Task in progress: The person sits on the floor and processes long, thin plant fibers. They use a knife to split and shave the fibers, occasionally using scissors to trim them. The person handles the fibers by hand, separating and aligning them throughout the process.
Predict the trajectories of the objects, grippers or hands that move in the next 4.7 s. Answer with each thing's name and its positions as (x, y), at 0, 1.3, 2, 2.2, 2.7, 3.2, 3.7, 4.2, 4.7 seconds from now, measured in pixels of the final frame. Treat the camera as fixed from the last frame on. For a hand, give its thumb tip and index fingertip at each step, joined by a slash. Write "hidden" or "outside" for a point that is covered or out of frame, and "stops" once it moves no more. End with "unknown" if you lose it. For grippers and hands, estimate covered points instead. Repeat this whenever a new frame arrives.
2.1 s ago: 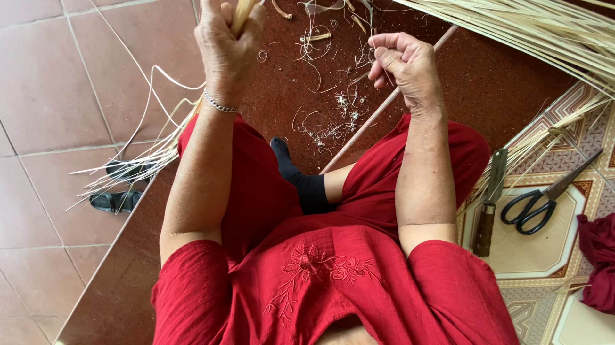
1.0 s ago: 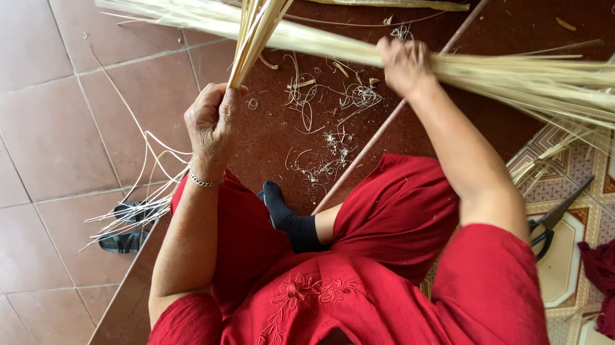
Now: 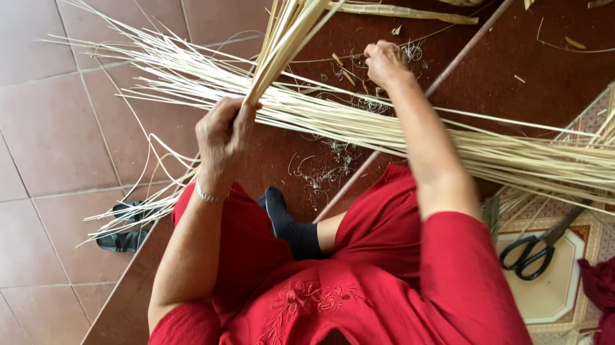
small bundle of thin pale fibers: (209, 158) (239, 162) (211, 162) (216, 170) (244, 175) (251, 187) (262, 173) (226, 185) (227, 145)
single thin pale fiber strand: (370, 55) (432, 149) (559, 136) (527, 145) (396, 157) hidden hidden hidden hidden
left hand: (248, 104)/(255, 104) (303, 123)/(297, 119) (266, 121)/(259, 130) (269, 112)/(269, 107) (311, 132)/(311, 130) (308, 138)/(300, 136) (317, 138)/(318, 146) (263, 107)/(274, 116) (249, 104)/(265, 108)
right hand: (372, 59)/(369, 62) (327, 123)/(332, 121) (500, 82)/(503, 74) (451, 87)/(450, 87) (328, 135)/(328, 131) (340, 148)/(347, 100) (347, 120)/(342, 113) (341, 92)/(337, 90) (383, 38)/(375, 32)

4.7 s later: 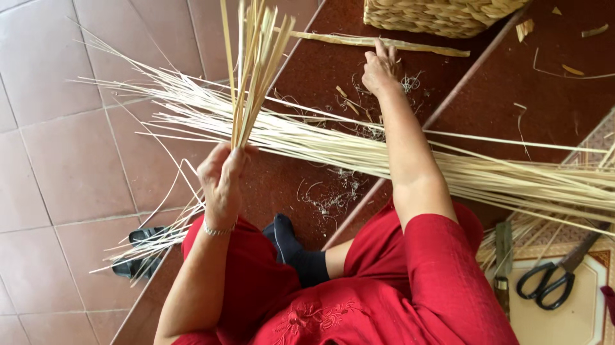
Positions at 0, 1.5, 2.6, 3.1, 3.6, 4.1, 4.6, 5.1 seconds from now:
small bundle of thin pale fibers: (216, 187) (219, 209) (232, 211) (235, 207) (241, 203) (236, 189) (226, 185) (228, 181)
flat tan binding strip: (365, 41) (263, 110) (332, 139) (333, 119) (335, 113) (323, 127) (408, 175) (413, 177)
left hand: (237, 148)/(253, 150) (271, 133)/(277, 130) (313, 168)/(314, 164) (312, 168)/(306, 171) (313, 172)/(307, 175) (288, 146)/(292, 151) (266, 138)/(269, 137) (264, 129)/(266, 134)
right hand: (373, 70)/(365, 64) (332, 175)/(327, 169) (322, 170)/(321, 155) (322, 174)/(324, 162) (323, 172)/(326, 156) (355, 178)/(354, 154) (612, 213)/outside outside

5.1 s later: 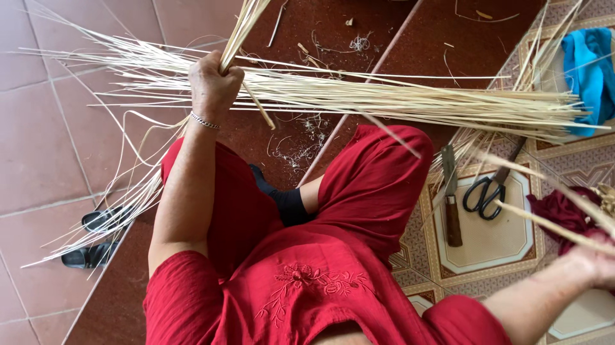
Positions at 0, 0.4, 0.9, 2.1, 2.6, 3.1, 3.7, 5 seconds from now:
small bundle of thin pale fibers: (187, 127) (184, 141) (187, 139) (183, 130) (185, 143) (183, 134) (188, 148) (213, 165)
flat tan binding strip: (370, 117) (366, 31) (290, 68) (370, 8) (324, 44) (291, 89) (309, 44) (275, 120)
split-off length of flat tan strip: (567, 196) (538, 228) (478, 259) stops
left hand: (224, 69)/(226, 75) (247, 76)/(249, 80) (264, 82)/(260, 74) (274, 105)/(277, 102) (253, 92)/(259, 96) (267, 82)/(264, 81) (265, 74)/(266, 74) (297, 97)/(300, 91)
right hand: outside/(609, 234) (494, 153)/(496, 142) (283, 96)/(283, 97) (268, 53)/(275, 53) (297, 81)/(297, 90) (271, 87)/(272, 90) (266, 77)/(272, 68) (289, 110)/(296, 109)

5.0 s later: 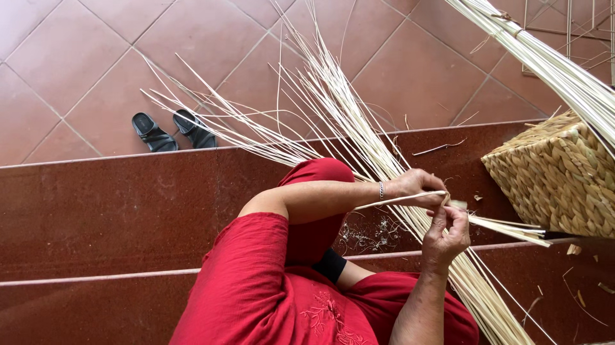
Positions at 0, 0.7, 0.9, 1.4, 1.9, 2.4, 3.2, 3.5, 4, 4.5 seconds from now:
small bundle of thin pale fibers: (341, 172) (342, 166) (340, 163) (353, 163) (354, 159) (370, 160) (368, 159) (386, 180) (396, 218) (384, 206)
flat tan binding strip: (413, 197) (395, 197) (385, 206) (414, 212) (410, 188) (397, 181) (371, 160) (400, 166) (405, 201) (391, 203)
left hand: (442, 202)/(446, 200) (439, 204)/(443, 204) (434, 204)/(441, 204) (444, 196)/(444, 192) (433, 194)/(439, 191) (437, 180)/(430, 176) (449, 172)/(442, 166) (465, 197)/(460, 188) (473, 226)/(463, 230) (465, 215)/(458, 228)
right hand: (439, 206)/(441, 210) (439, 208)/(446, 205) (443, 206)/(444, 204) (447, 206)/(450, 196) (455, 207)/(453, 206) (454, 214)/(449, 218) (508, 283)/(516, 283) outside outside outside

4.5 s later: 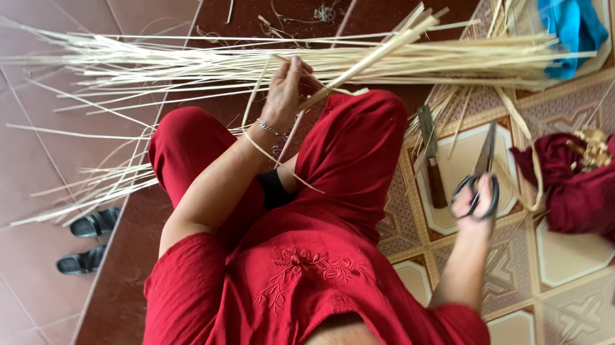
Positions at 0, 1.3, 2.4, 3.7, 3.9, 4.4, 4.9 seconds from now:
small bundle of thin pale fibers: (245, 134) (240, 139) (239, 133) (224, 131) (212, 132) (203, 131) (226, 109)
flat tan binding strip: (246, 125) (256, 136) (238, 130) (270, 155) (252, 148) (232, 115) (155, 173)
black-handled scissors: (481, 172) (327, 137) (429, 133) (418, 135) stops
left hand: (295, 58)/(308, 72) (302, 74)/(311, 70) (291, 72)/(307, 71) (325, 108)/(327, 98) (305, 100)/(309, 96) (230, 77)/(237, 64) (233, 109)/(233, 96)
right hand: (486, 178)/(472, 173) (352, 140)/(312, 143) (421, 144)/(442, 133) (334, 102)/(329, 98) (323, 99)/(319, 91) (335, 90)/(332, 92) (367, 81)/(359, 81)

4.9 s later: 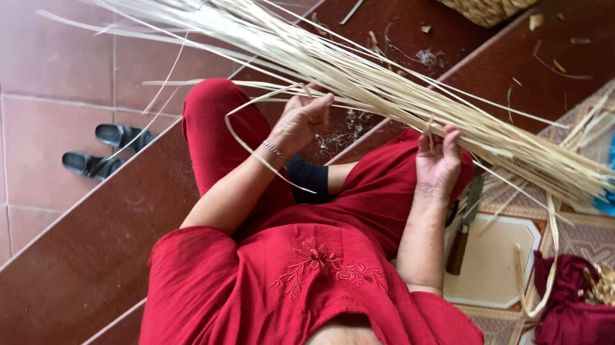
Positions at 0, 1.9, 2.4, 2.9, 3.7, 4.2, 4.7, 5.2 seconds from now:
small bundle of thin pale fibers: (322, 96) (553, 27) (605, 58) (566, 37) outside stops
large bundle of long pale fibers: (380, 91) (380, 91) (380, 91) (380, 91) (380, 91) (380, 91) (380, 91) (415, 108)
flat tan binding strip: (229, 120) outside outside (422, 11) (481, 47) (454, 176) (574, 262) (589, 331)
left hand: (329, 100)/(329, 86) (367, 15)/(356, 33) (379, 18)/(370, 28) (362, 11)/(351, 13) (386, 46)/(380, 45) (401, 126)/(399, 128) (398, 139)/(400, 135) (404, 132)/(413, 126)
right hand: (457, 135)/(449, 130) outside outside outside/(611, 120) outside/(609, 115) (422, 167)/(414, 154) (549, 280)/(544, 278) (518, 241)/(520, 241)

